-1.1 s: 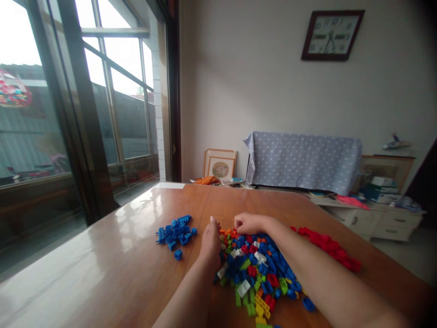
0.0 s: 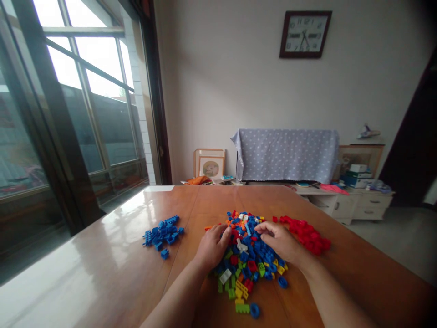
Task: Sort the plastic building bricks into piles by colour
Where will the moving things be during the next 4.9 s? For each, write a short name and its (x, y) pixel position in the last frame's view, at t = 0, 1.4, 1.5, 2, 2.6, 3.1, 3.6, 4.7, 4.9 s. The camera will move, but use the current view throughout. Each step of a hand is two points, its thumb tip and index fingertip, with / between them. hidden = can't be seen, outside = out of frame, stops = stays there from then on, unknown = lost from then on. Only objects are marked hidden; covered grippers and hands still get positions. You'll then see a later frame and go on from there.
pile of mixed-colour bricks: (247, 259) (247, 259) (247, 259) (247, 259) (247, 259) (247, 259) (251, 249) stops
left hand: (230, 230)/(232, 230) (236, 242)/(239, 241) (236, 241)/(239, 238) (210, 224)/(210, 222) (218, 223)/(219, 227) (211, 215)/(223, 219) (188, 213)/(202, 219) (184, 212)/(197, 217) (179, 211)/(193, 216)
right hand: (264, 237)/(258, 232) (268, 230)/(263, 228) (274, 228)/(270, 227) (281, 236)/(285, 244) (267, 231)/(265, 232) (247, 244)/(242, 238) (215, 315)/(202, 286) (217, 273)/(212, 263) (195, 295)/(193, 282)

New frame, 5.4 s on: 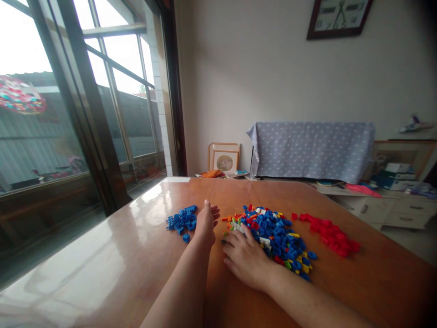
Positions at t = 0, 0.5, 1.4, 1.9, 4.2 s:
pile of mixed-colour bricks: (271, 241) (269, 248) (272, 252) stops
left hand: (207, 201)/(217, 208) (224, 206)/(227, 213) (248, 219)/(249, 222) (240, 211)/(243, 212) (200, 209)/(208, 209)
right hand: (225, 259)/(224, 253) (257, 238)/(252, 237) (278, 218)/(275, 222) stops

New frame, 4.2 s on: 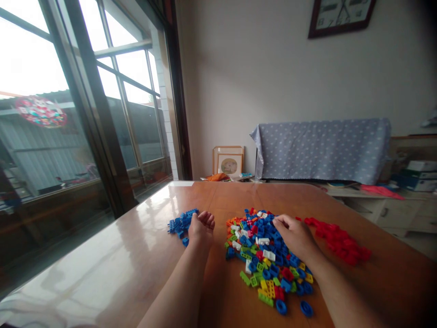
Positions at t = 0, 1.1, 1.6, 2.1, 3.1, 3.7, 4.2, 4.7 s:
small blue brick: hidden (239, 234) (230, 215) hidden hidden hidden hidden hidden
small blue brick: hidden (267, 232) (269, 220) (267, 220) (252, 228) (197, 217) hidden hidden
left hand: (199, 213)/(207, 213) (241, 243)/(244, 235) (230, 214)/(230, 221) unknown
right hand: (276, 221)/(275, 226) (271, 238)/(262, 230) (270, 224)/(267, 217) (269, 224)/(267, 219) (254, 237)/(252, 227) (269, 224)/(266, 224) (273, 220)/(270, 221) (276, 221)/(275, 217)

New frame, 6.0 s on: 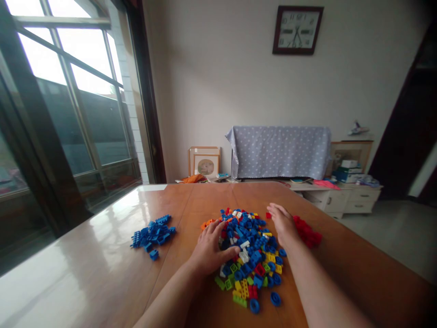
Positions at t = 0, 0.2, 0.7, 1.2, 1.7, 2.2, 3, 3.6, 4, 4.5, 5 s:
small blue brick: hidden hidden hidden hidden hidden hidden hidden hidden (222, 228) (201, 215) hidden
left hand: (237, 252)/(228, 223) (238, 259)/(229, 223) (238, 255)/(228, 222) (235, 250)/(227, 223) (224, 237)/(222, 222) (223, 236)/(220, 223) (224, 237)/(221, 224) (226, 237)/(224, 222) (231, 235)/(227, 223) (204, 216)/(206, 221) unknown
right hand: (272, 207)/(269, 203) (260, 213)/(257, 210) (243, 218)/(238, 215) (243, 216)/(235, 213) (261, 215)/(258, 213) (242, 224)/(237, 218) (242, 228)/(235, 222) (241, 225)/(237, 219) (236, 222)/(236, 223) (237, 221)/(235, 221) (242, 218)/(240, 219)

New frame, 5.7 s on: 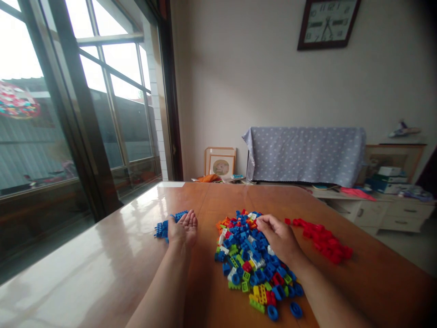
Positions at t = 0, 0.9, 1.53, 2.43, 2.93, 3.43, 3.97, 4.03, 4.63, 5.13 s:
small blue brick: hidden (233, 230) (238, 234) (182, 220) hidden hidden hidden hidden hidden hidden
small blue brick: hidden hidden hidden hidden (230, 224) (228, 221) (179, 221) (179, 221) hidden hidden
left hand: (174, 217)/(185, 211) (236, 237)/(237, 224) (237, 250)/(244, 232) (181, 221)/(190, 217) (232, 230)/(228, 225) (228, 223)/(226, 223) (179, 223)/(187, 217) (177, 224)/(186, 216) (185, 214)/(190, 213) (223, 236)/(219, 231)
right hand: (259, 223)/(256, 224) (252, 239)/(248, 229) (256, 228)/(251, 222) (261, 224)/(257, 221) (252, 234)/(250, 225) (250, 239)/(248, 228) (251, 235)/(250, 227) stops

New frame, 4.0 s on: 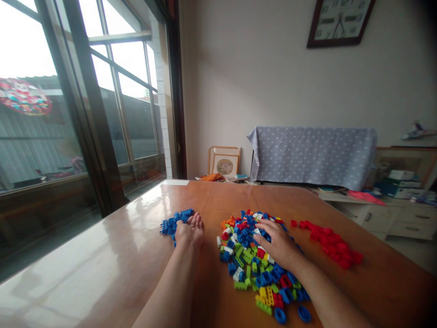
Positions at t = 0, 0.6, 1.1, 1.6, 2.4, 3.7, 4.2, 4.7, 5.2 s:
small red brick: hidden hidden hidden (256, 232) (307, 224) hidden hidden hidden hidden
small blue brick: hidden hidden hidden hidden hidden hidden (242, 230) (186, 213) hidden
left hand: (183, 221)/(192, 214) (191, 212)/(196, 211) (229, 235)/(225, 230) (254, 228)/(250, 226) (234, 216)/(233, 221) (239, 232)/(240, 223) (247, 235)/(246, 227) (188, 210)/(197, 211) (240, 231)/(235, 229)
right hand: (258, 236)/(256, 227) (259, 236)/(257, 228) (259, 233)/(256, 226) (251, 238)/(248, 234) (315, 225)/(308, 222) (269, 216)/(262, 217) (265, 220)/(260, 222) (272, 217)/(266, 219) (271, 218)/(266, 222)

